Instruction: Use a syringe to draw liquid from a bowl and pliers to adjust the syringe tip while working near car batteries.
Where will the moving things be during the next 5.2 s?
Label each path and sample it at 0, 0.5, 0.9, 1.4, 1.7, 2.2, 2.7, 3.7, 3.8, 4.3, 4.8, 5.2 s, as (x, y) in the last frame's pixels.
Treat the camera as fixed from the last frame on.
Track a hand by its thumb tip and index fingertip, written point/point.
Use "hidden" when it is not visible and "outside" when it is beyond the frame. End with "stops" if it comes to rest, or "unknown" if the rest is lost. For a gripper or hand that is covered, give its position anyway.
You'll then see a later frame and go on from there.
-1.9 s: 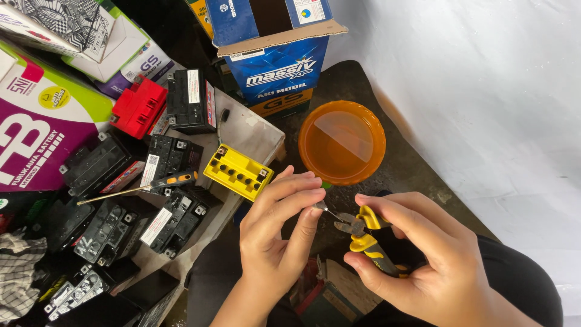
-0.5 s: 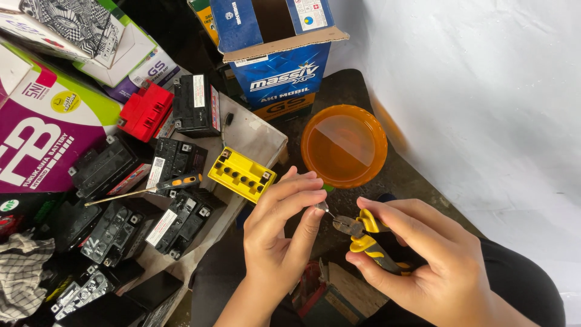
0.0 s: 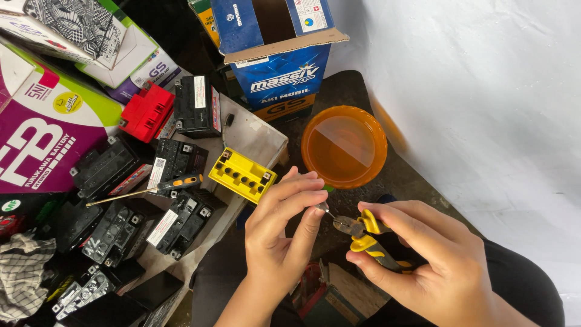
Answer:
yellow and black pliers: (366, 236) (363, 236) (363, 238) (364, 239) (370, 223) (286, 141) (266, 129) (277, 140) stops
clear plastic syringe with needle: (322, 207) (325, 209) (325, 208) (326, 208) (321, 203) (285, 191) (286, 183) (326, 184) (339, 191) (353, 195) stops
left hand: (326, 210)/(324, 195) (328, 211)/(328, 199) (328, 211)/(328, 199) (327, 211)/(328, 198) (324, 207)/(324, 192) (281, 185)/(271, 162) (271, 174)/(271, 157) (319, 162)/(305, 151) (334, 164)/(320, 156) (345, 179)/(337, 175) (342, 178)/(345, 179) (343, 178)/(347, 178)
right hand: (352, 261)/(371, 208) (343, 271)/(364, 210) (344, 269)/(364, 210) (349, 268)/(366, 213) (349, 257)/(368, 196) (285, 160)/(290, 133) (259, 142)/(265, 122) (336, 229)/(332, 175) (343, 231)/(341, 185) (355, 227)/(348, 203) (352, 221)/(345, 198) (353, 220)/(347, 197)

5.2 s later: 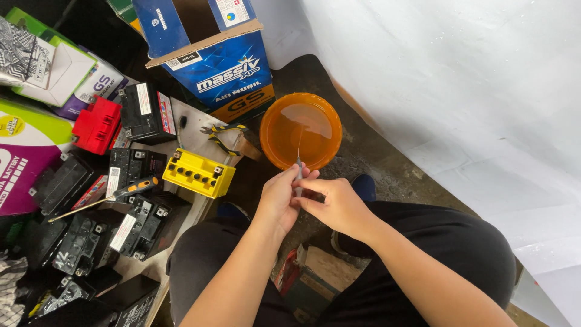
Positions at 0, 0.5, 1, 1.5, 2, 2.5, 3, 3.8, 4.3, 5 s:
clear plastic syringe with needle: (299, 178) (301, 175) (303, 176) (304, 177) (302, 180) (302, 181) (298, 183) (300, 173) (300, 167) (299, 155)
left hand: (294, 164)/(301, 163) (296, 161)/(302, 158) (301, 160)/(306, 155) (299, 159)/(307, 156) (300, 159)/(308, 157) (300, 158)/(308, 154) (293, 153)/(303, 149) (294, 154)/(302, 151) (291, 147)/(300, 144) (278, 136)/(285, 131)
right hand: (297, 201)/(289, 180) (298, 206)/(291, 188) (293, 209)/(286, 194) (292, 211)/(280, 196) (292, 213)/(282, 203) (293, 213)/(280, 204) (292, 216)/(276, 206) (300, 206)/(287, 197) (305, 198)/(294, 191) (313, 177)/(309, 152)

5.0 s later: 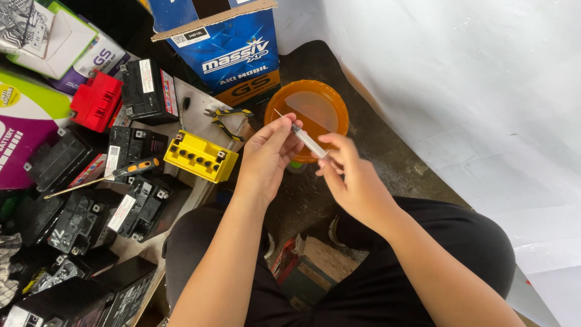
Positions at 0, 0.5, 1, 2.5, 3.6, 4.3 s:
clear plastic syringe with needle: (309, 143) (318, 153) (313, 161) (315, 168) (317, 173) (317, 174)
left hand: (287, 122)/(294, 118) (319, 148)/(325, 158) (315, 157)/(322, 166) (311, 159)/(318, 164) stops
right hand: (323, 166)/(320, 140) (318, 161)/(324, 154) (312, 168)/(321, 161) (316, 173)/(323, 172) (318, 180)/(324, 179) (318, 179)/(324, 179)

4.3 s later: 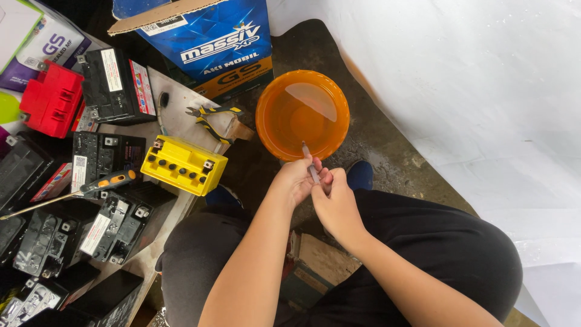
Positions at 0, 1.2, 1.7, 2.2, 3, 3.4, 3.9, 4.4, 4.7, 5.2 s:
clear plastic syringe with needle: (313, 172) (314, 172) (314, 172) (313, 172) (312, 171) (312, 171) (312, 171) (312, 170) (309, 154) (311, 119)
left hand: (307, 152)/(311, 158) (307, 152)/(313, 158) (306, 151)/(313, 158) (307, 151)/(314, 157) (307, 151)/(314, 158) (307, 152)/(313, 158) (307, 150)/(314, 157) (308, 150)/(315, 157) (309, 138)/(317, 144) (312, 136)/(321, 112)
right hand: (317, 183)/(323, 182) (316, 184)/(322, 182) (316, 184)/(323, 182) (316, 184)/(323, 182) (316, 185)/(322, 182) (316, 185)/(323, 182) (316, 184)/(323, 182) (316, 185)/(322, 181) (313, 181)/(322, 177) (319, 176)/(339, 167)

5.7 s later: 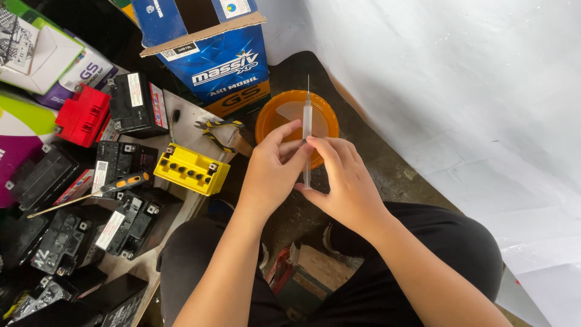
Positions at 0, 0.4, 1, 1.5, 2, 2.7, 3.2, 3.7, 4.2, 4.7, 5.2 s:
clear plastic syringe with needle: (307, 132) (313, 132) (300, 151) (299, 152) (301, 156) (297, 161) (297, 167) (299, 172) (303, 173) stops
left hand: (310, 148)/(300, 123) (309, 156)/(299, 126) (299, 134)/(300, 122) (297, 137)/(302, 131) (298, 133)/(308, 132) (292, 142)/(300, 143) (291, 148)/(301, 151) (317, 188)/(304, 160) (320, 191)/(308, 163) (321, 190)/(308, 163) (316, 186)/(310, 162)
right hand: (303, 187)/(309, 136) (306, 193)/(306, 141) (287, 211)/(291, 157) (285, 212)/(287, 165) (285, 208)/(287, 170) (293, 208)/(289, 164) (290, 202)/(289, 167) (298, 191)/(291, 166) (302, 190)/(296, 170) (302, 189)/(297, 171) (307, 188)/(301, 170)

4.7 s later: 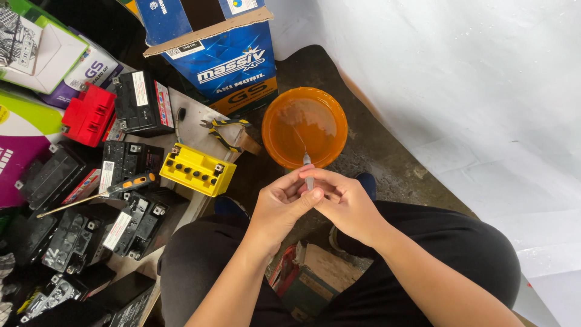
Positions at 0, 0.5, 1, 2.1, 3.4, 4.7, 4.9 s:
clear plastic syringe with needle: (309, 175) (311, 173) (311, 171) (295, 197) (297, 195) stops
left hand: (327, 193)/(314, 165) (321, 189)/(315, 163) (321, 186)/(317, 163) (292, 167)/(298, 155) (297, 167)/(302, 157) stops
right hand: (307, 191)/(302, 173) (312, 190)/(307, 171) (309, 189)/(306, 171) (287, 243)/(283, 220) (282, 243)/(279, 212) (283, 233)/(283, 215) (284, 232)/(283, 215)

